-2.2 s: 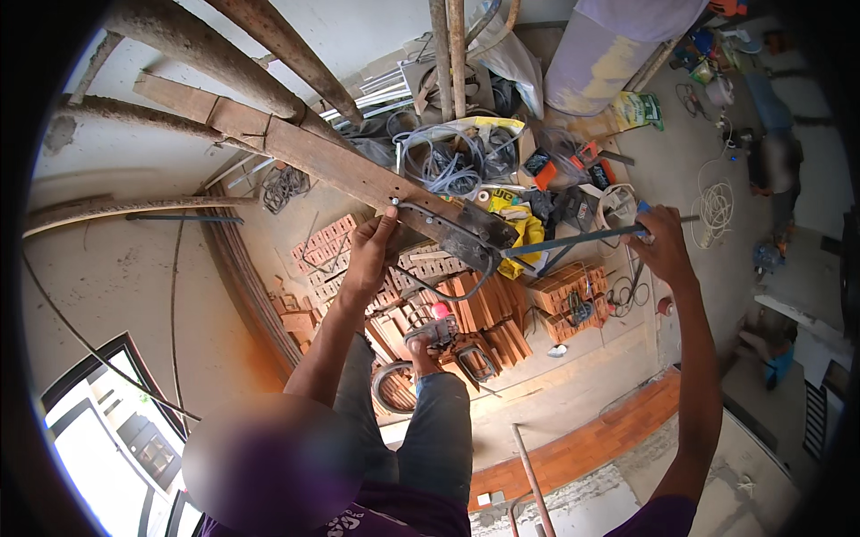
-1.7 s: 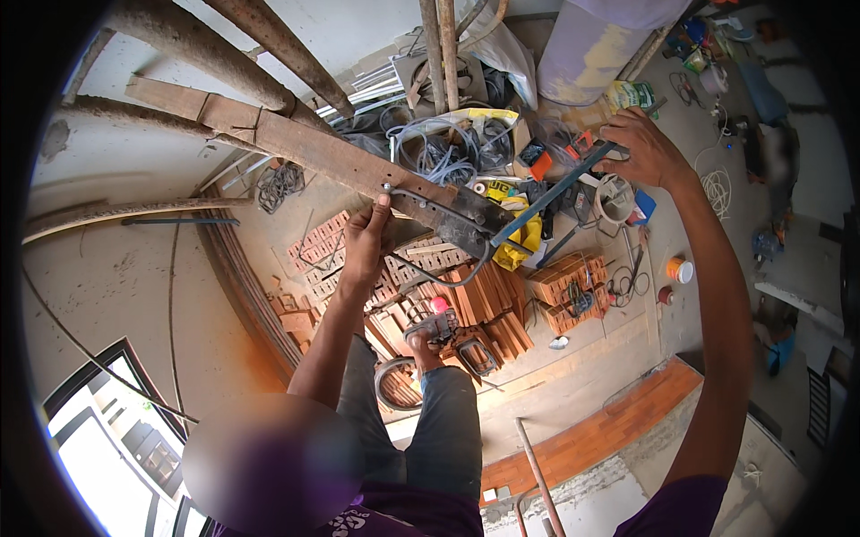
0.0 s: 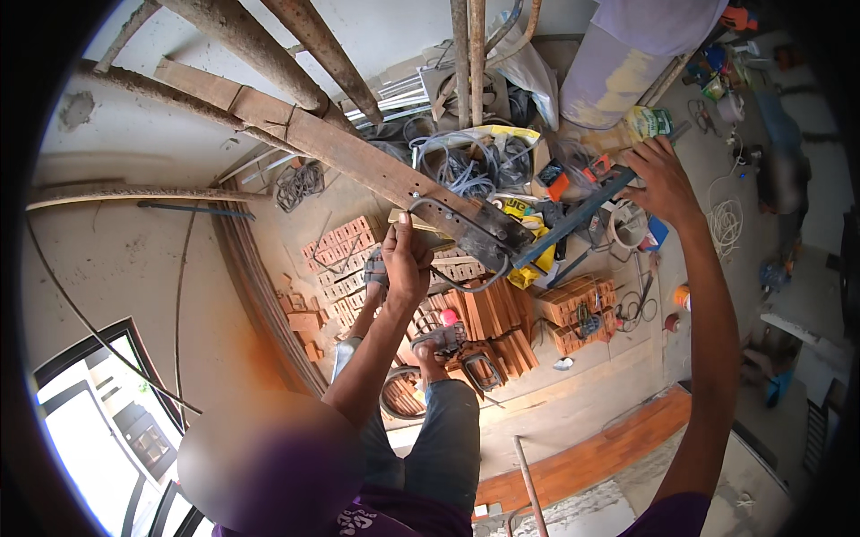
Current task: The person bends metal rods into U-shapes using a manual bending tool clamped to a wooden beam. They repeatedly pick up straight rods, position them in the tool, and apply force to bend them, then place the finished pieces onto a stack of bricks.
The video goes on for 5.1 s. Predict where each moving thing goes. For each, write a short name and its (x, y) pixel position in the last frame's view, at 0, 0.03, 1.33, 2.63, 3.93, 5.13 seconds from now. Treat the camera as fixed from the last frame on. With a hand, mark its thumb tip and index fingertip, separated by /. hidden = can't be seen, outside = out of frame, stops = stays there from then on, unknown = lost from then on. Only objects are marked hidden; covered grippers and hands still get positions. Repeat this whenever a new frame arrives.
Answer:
blue metal rebar bending lever: (591, 203) (590, 205) (602, 226) (453, 386) (410, 381) (411, 342)
steel rod bent into a rectangular loop: (457, 244) (455, 244) (456, 247) (440, 254) (472, 332) (475, 366)
left hand: (401, 215)/(405, 239) (401, 215)/(405, 239) (405, 210)/(407, 232) (382, 221)/(384, 248) (427, 281)/(445, 273) (467, 352)/(464, 351)
right hand: (621, 198)/(627, 159) (621, 199)/(628, 161) (631, 226)/(646, 194) (436, 395)/(416, 404) (398, 381)/(389, 393) (394, 350)/(389, 344)

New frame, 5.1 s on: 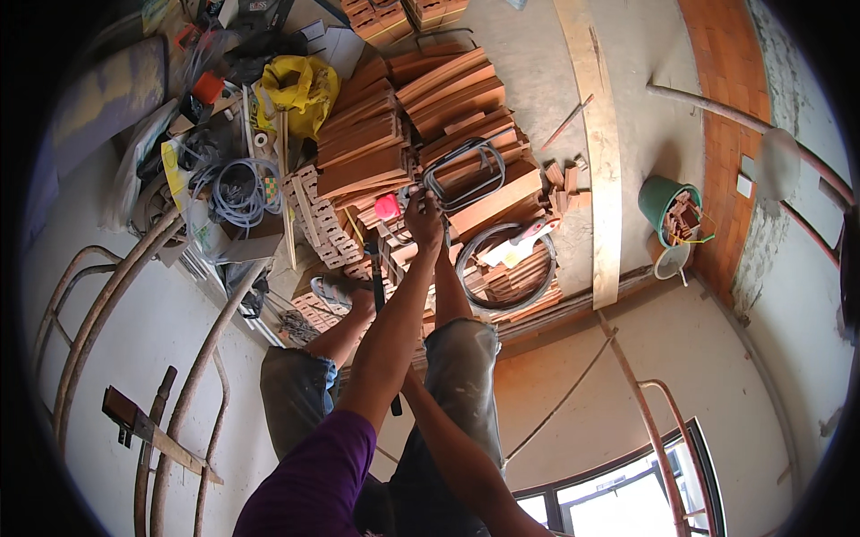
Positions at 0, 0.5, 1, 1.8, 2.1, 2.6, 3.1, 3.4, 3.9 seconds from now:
blue metal rebar bending lever: (382, 306) (382, 305) (383, 296) (392, 289) (393, 281) (415, 311) (469, 292) (452, 285) (410, 321)
steel rod bent into a rectangular loop: (464, 172) (463, 172) (467, 174) (465, 173) (466, 176) (419, 221) (150, 506) (145, 471) hidden
left hand: (430, 191)/(432, 191) (431, 186)/(429, 185) (433, 187)/(429, 190) (433, 188)/(429, 188) (430, 190)/(427, 189) (436, 238)/(414, 209) (159, 523)/(166, 517) (180, 491)/(171, 491) unknown
right hand: (375, 348)/(380, 340) (369, 350)/(373, 334) (373, 348)/(379, 333) (382, 340)/(383, 331) (385, 334)/(387, 326) (413, 326)/(417, 328) (451, 277)/(467, 293) (439, 279)/(458, 292) (401, 318)/(423, 332)

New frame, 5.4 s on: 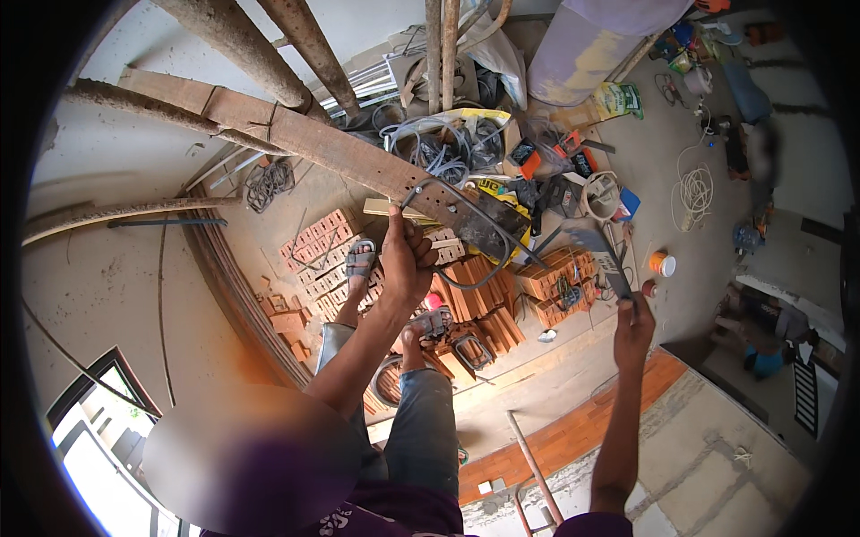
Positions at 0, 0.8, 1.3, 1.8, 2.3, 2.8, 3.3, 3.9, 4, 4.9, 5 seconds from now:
blue metal rebar bending lever: (614, 273) (594, 236) (593, 280) (578, 284) (552, 337) (521, 363) (465, 306) (526, 336) (514, 340) (555, 344) (566, 340)
steel rod bent into a rectangular loop: (460, 234) (461, 234) (455, 234) (453, 237) (434, 224) (448, 338) (441, 343) (467, 365) (469, 362) (458, 321) (459, 317)
left hand: (390, 208)/(406, 234) (393, 213)/(409, 240) (386, 218)/(403, 241) (385, 221)/(402, 245) (355, 207)/(374, 238) (352, 256)/(368, 272) (396, 270)/(410, 275) (446, 387)/(444, 382) (448, 381)/(445, 379) (428, 327)/(434, 348) (428, 303)/(438, 329)
right hand: (622, 298)/(621, 305) (616, 255)/(625, 251) (613, 300)/(627, 305) (595, 299)/(611, 300) (547, 356)/(530, 370) (485, 393)/(495, 404) (453, 354)/(460, 366) (508, 341)/(498, 364) (506, 338)/(497, 360) (540, 367)/(523, 379) (556, 362)/(540, 369)

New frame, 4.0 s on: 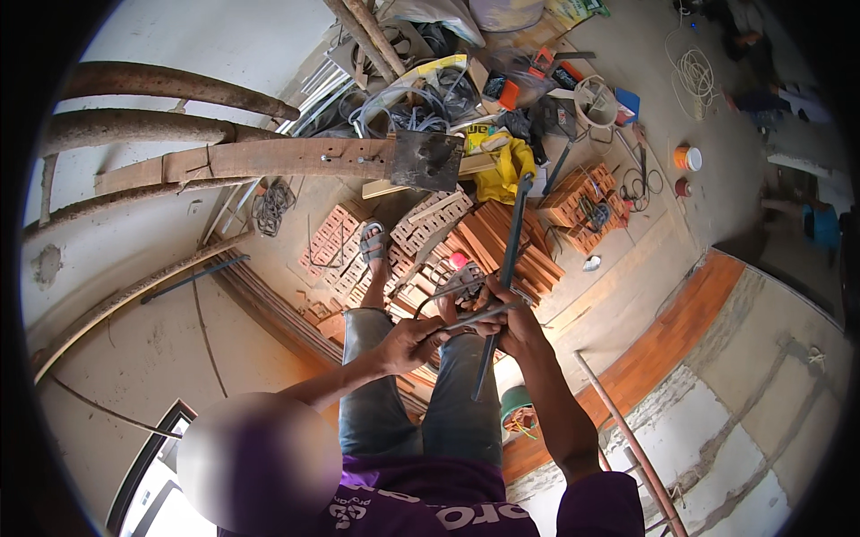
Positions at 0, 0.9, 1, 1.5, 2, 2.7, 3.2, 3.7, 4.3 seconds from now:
blue metal rebar bending lever: (507, 275) (562, 268) (570, 260) (573, 185) (557, 151) (537, 100) (519, 91) (473, 74) (495, 99)
steel rod bent into a rectangular loop: (464, 311) (432, 272) (429, 266) (396, 228) (396, 219) (391, 202) stops
left hand: (448, 337)/(447, 336) (402, 286)/(417, 307) (392, 262)/(411, 285) (382, 193)/(394, 222) (357, 203)/(378, 191) (328, 183)/(355, 194) (333, 179)/(352, 202) (334, 176)/(357, 197) (338, 174)/(355, 193)
right hand: (497, 275)/(493, 302) (550, 299)/(538, 317) (565, 289)/(553, 302) (594, 228)/(596, 234) (589, 161)/(603, 153) (566, 89)/(572, 69) (541, 78)/(547, 50) (491, 52)/(485, 17) (516, 71)/(517, 35)

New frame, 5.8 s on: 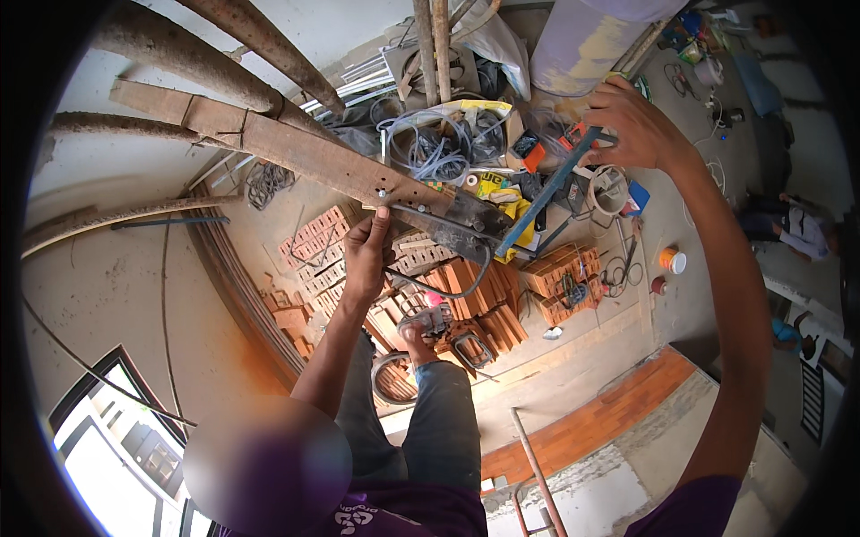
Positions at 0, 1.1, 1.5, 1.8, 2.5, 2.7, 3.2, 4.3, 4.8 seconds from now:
blue metal rebar bending lever: (558, 181) (566, 212) (563, 193) (570, 192) (585, 220) (585, 218) (582, 212) (579, 216) (579, 237)
steel rod bent into a rectangular loop: (435, 251) (434, 238) (436, 244) (430, 244) (432, 228) (430, 228) (432, 227) (433, 227) (426, 229)
left hand: (381, 212)/(388, 233) (382, 236)/(408, 251) (393, 246)/(421, 265) (372, 258)/(417, 277) (374, 229)/(403, 244) (376, 230)/(403, 243) (378, 232)/(407, 242) (379, 231)/(406, 244) (376, 232)/(400, 243)
right hand: (590, 168)/(608, 130) (598, 205)/(608, 167) (600, 182)/(606, 140) (594, 190)/(615, 155) (606, 223)/(625, 201) (605, 223)/(622, 200) (605, 214)/(618, 195) (622, 205)/(638, 184) (628, 235)/(645, 220)

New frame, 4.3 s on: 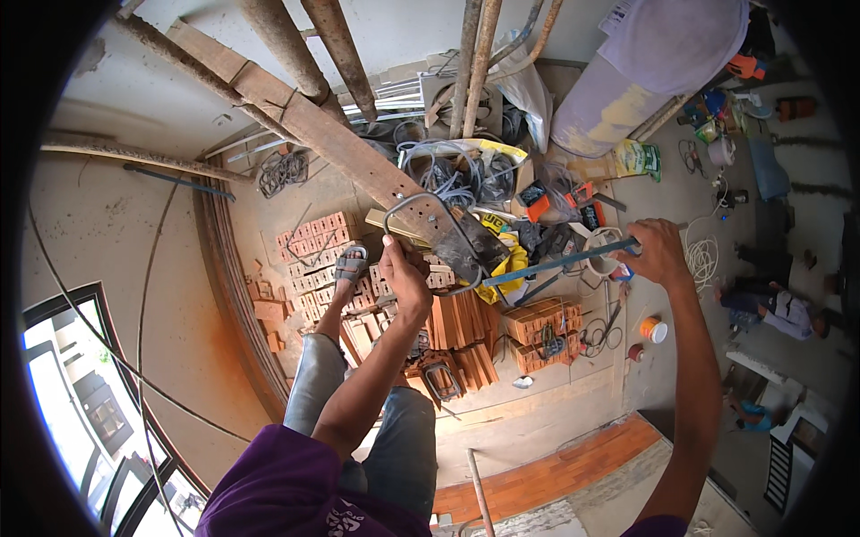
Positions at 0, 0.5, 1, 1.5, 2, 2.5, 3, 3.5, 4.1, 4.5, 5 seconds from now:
blue metal rebar bending lever: (571, 259) (567, 279) (579, 274) (579, 267) (577, 263) (568, 273) (550, 298) (547, 308) (550, 310) (541, 316) (537, 326)
right hand: (612, 254)/(631, 238) (614, 283)/(632, 271) (625, 280)/(646, 268) (636, 272)/(656, 260) (632, 261)/(651, 248) (620, 272)/(638, 261) (604, 308)/(621, 305) (598, 330)/(616, 334) (601, 331)/(617, 326) (588, 329)/(605, 325) (585, 342)/(602, 342)

